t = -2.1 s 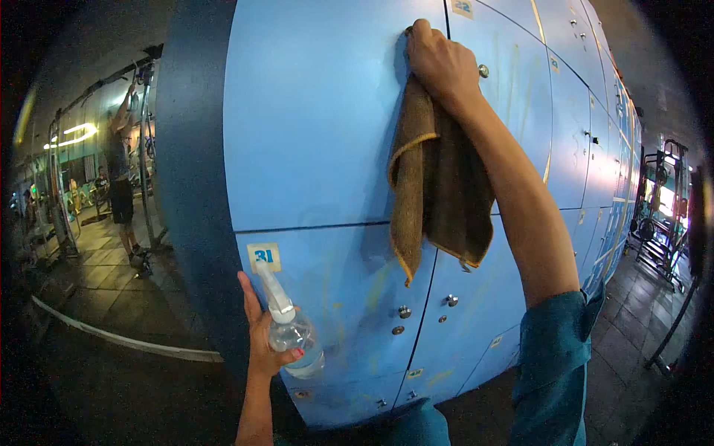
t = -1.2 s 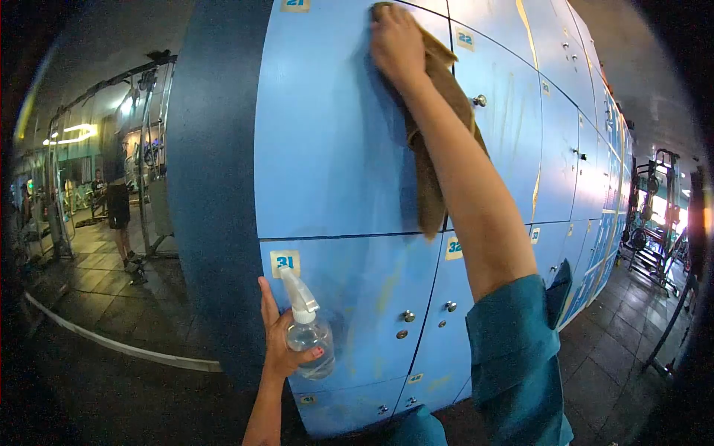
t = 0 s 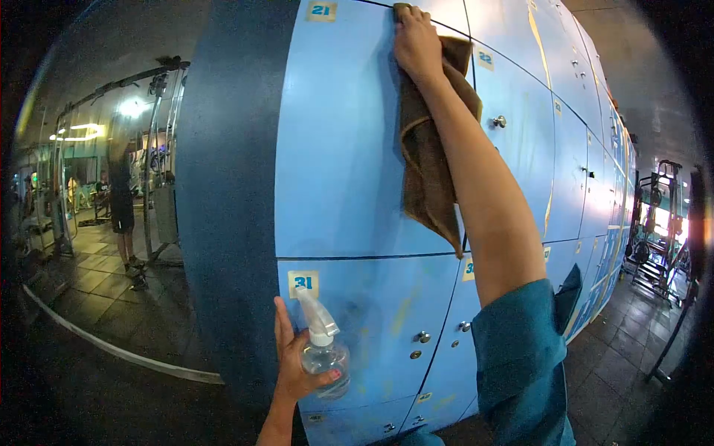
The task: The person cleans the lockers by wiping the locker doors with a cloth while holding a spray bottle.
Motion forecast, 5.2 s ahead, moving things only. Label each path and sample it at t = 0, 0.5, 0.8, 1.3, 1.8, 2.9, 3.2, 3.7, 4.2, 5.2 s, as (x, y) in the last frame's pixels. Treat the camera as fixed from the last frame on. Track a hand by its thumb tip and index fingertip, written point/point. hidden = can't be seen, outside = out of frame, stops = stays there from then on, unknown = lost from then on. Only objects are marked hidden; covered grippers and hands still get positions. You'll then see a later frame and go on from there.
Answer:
brown cloth with yellow trim: (427, 139) (413, 160) (418, 188) (370, 132) (390, 182) (483, 264) (465, 259) (423, 268) (463, 243) (429, 168)
right hand: (396, 31)/(400, 13) (338, 69)/(327, 45) (325, 157)/(296, 133) (319, 14)/outside (309, 101)/(282, 86) (474, 216)/(469, 186) (423, 218)/(412, 184) (361, 219)/(338, 188) (482, 153)/(486, 132) (416, 34)/(419, 23)

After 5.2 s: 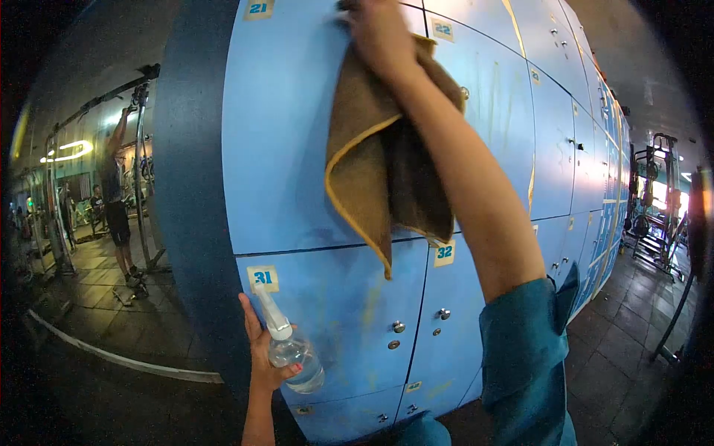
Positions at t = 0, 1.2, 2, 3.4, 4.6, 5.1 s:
brown cloth with yellow trim: (385, 151) (455, 206) (450, 304) (395, 280) (385, 239) (286, 237)
left hand: (296, 362)/(291, 331) (298, 362)/(293, 326) (302, 362)/(293, 328) (300, 363)/(292, 327) (301, 364)/(287, 330) (302, 365)/(286, 316)
right hand: (355, 14)/(358, 2) (441, 116)/(428, 87) (455, 226)/(450, 197) (352, 248)/(333, 209) (373, 143)/(402, 115) (211, 163)/(222, 111)

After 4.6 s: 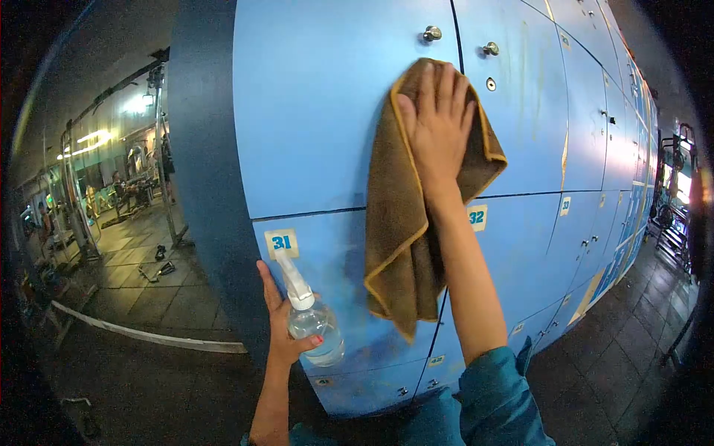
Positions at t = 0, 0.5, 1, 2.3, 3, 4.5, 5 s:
brown cloth with yellow trim: (413, 201) (305, 198) (363, 153) (343, 108) (367, 90) (348, 212) (357, 231)
clear spray bottle with white nozzle: (311, 321) (309, 323) (311, 323) (311, 322) (309, 323) (316, 336) (317, 339)
left hand: (320, 336)/(307, 298) (320, 337)/(306, 284) (324, 337)/(309, 282) (317, 336)/(314, 296) (322, 339)/(312, 290) (322, 340)/(286, 277) (321, 342)/(298, 283)
right hand: (398, 97)/(428, 67) (222, 125)/(231, 72) (315, 55)/(325, 9) (307, 2)/outside outside (310, 126)/(362, 71) (301, 201)/(284, 150)

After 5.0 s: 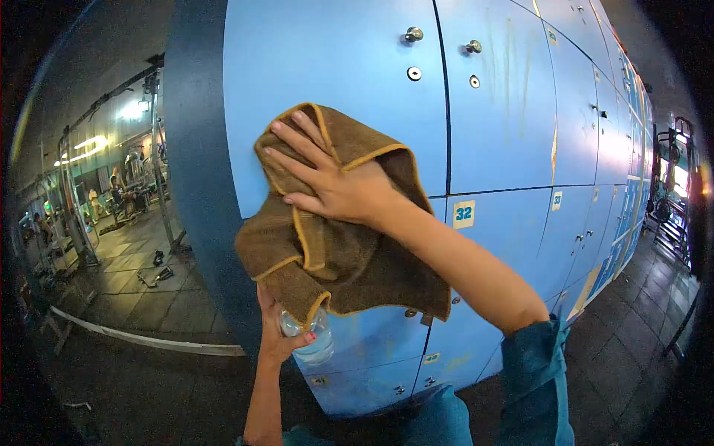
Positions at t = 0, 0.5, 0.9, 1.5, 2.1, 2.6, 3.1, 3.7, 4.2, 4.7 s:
brown cloth with yellow trim: (344, 229) (384, 220) (340, 181) (337, 118) (330, 119) (309, 187) (392, 229) (419, 373) (408, 284) (374, 290)
clear spray bottle with white nozzle: (309, 336) (305, 344) (301, 320) (301, 321) (301, 320) (304, 320) (302, 320) (387, 401) (449, 301) (495, 145)
left hand: (312, 338)/(290, 282) (319, 340)/(276, 267) (315, 336)/(304, 288) (315, 334)/(306, 289) (317, 337)/(304, 289) (314, 337)/(304, 303) (311, 333)/(304, 290) (384, 427)/(381, 361) (464, 347)/(432, 269) (386, 254)/(372, 250)
right hand: (289, 200)/(272, 152) (389, 133)/(407, 86) (270, 122)/(293, 59) (299, 19)/outside (275, 14)/outside (258, 127)/(247, 83) (399, 148)/(413, 109) (396, 348)/(403, 302) (436, 279)/(440, 233) (477, 47)/(472, 70)

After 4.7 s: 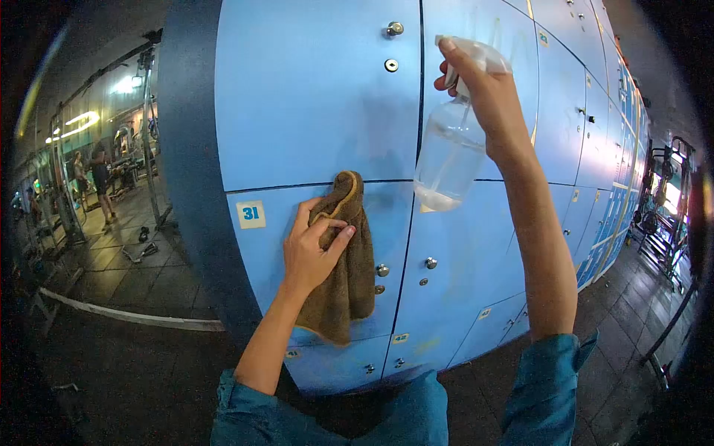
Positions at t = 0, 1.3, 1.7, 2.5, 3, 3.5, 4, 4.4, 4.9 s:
brown cloth with yellow trim: (340, 262) (404, 267) (417, 89) (375, 59) (381, 88) (450, 159) (445, 104) (442, 118) (430, 161)
clear spray bottle with white nozzle: (455, 134) (338, 298) (277, 248) (278, 252) (281, 254) (285, 252) (285, 255) stops
left hand: (352, 229)/(341, 225) (345, 343)/(341, 266) (276, 267)/(291, 229) (288, 280)/(285, 221) (289, 281)/(286, 220) (293, 279)/(288, 222) stops
right hand: (443, 44)/(441, 65) (434, 159)/(417, 180) (305, 74)/(314, 58) outside (303, 51)/(323, 20) (437, 98)/(444, 86) (411, 11)/outside (426, 34)/(407, 15) (403, 85)/(403, 69)

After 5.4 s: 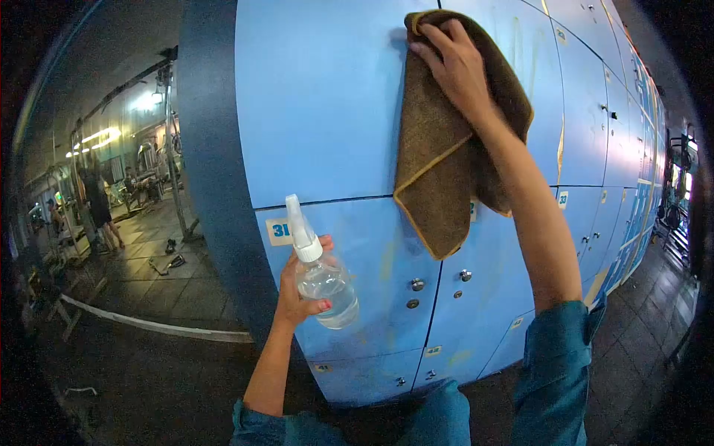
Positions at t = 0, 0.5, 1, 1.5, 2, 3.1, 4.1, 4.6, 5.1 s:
brown cloth with yellow trim: (452, 139) (457, 128) (434, 126) (403, 128) (451, 116) (445, 163) (403, 150) (438, 165) (436, 155)
right hand: (418, 43)/(422, 26) (435, 30)/(420, 1) (402, 29)/(409, 18) (409, 18)/(425, 11) (439, 24)/(426, 9) (428, 75)/(421, 56) (336, 96)/(340, 64) (406, 97)/(422, 71) (378, 107)/(398, 70)

